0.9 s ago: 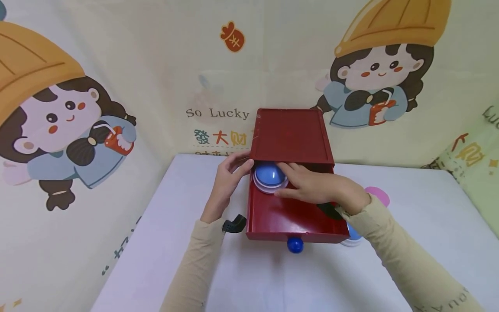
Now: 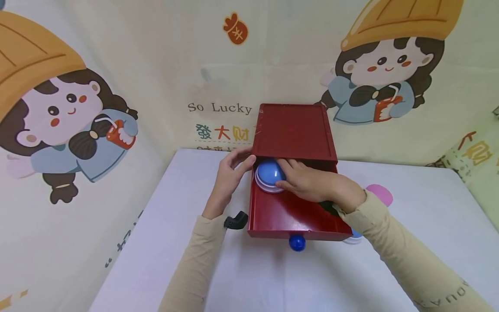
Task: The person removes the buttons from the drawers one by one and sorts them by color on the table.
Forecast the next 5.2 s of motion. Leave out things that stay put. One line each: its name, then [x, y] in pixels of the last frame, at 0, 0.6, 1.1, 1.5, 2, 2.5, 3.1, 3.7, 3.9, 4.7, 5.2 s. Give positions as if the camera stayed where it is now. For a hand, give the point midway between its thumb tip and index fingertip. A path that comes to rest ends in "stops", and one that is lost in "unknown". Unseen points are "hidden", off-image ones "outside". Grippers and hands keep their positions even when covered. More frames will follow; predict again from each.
blue push button with white base: [271, 174] [271, 178] [270, 179] [270, 179] [270, 180] [274, 186] [283, 183] [296, 181] [305, 180] [343, 182] [365, 188]
right hand: [274, 170] [273, 174] [273, 178] [270, 178] [271, 179] [275, 187] [283, 187] [295, 186] [303, 184] [344, 186] [367, 191]

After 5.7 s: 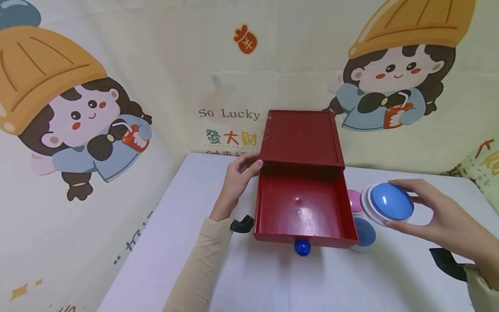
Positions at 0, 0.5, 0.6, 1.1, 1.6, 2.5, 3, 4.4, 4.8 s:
blue push button with white base: [388, 204] [399, 213] [399, 216] [403, 227] [407, 235] [403, 239] stops
right hand: [392, 206] [402, 215] [403, 217] [406, 227] [409, 235] [406, 240] [408, 229] [370, 248] [350, 258]

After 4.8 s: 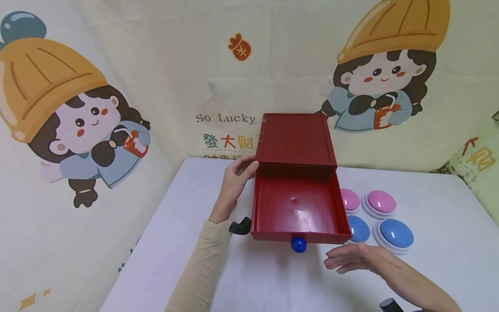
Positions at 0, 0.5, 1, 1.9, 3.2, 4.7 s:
red drawer with blue knob: [299, 210] [299, 210] [299, 210] [297, 210] [296, 205] [295, 189]
right hand: [343, 253] [314, 254] [302, 249] [288, 250] [286, 242] [287, 207]

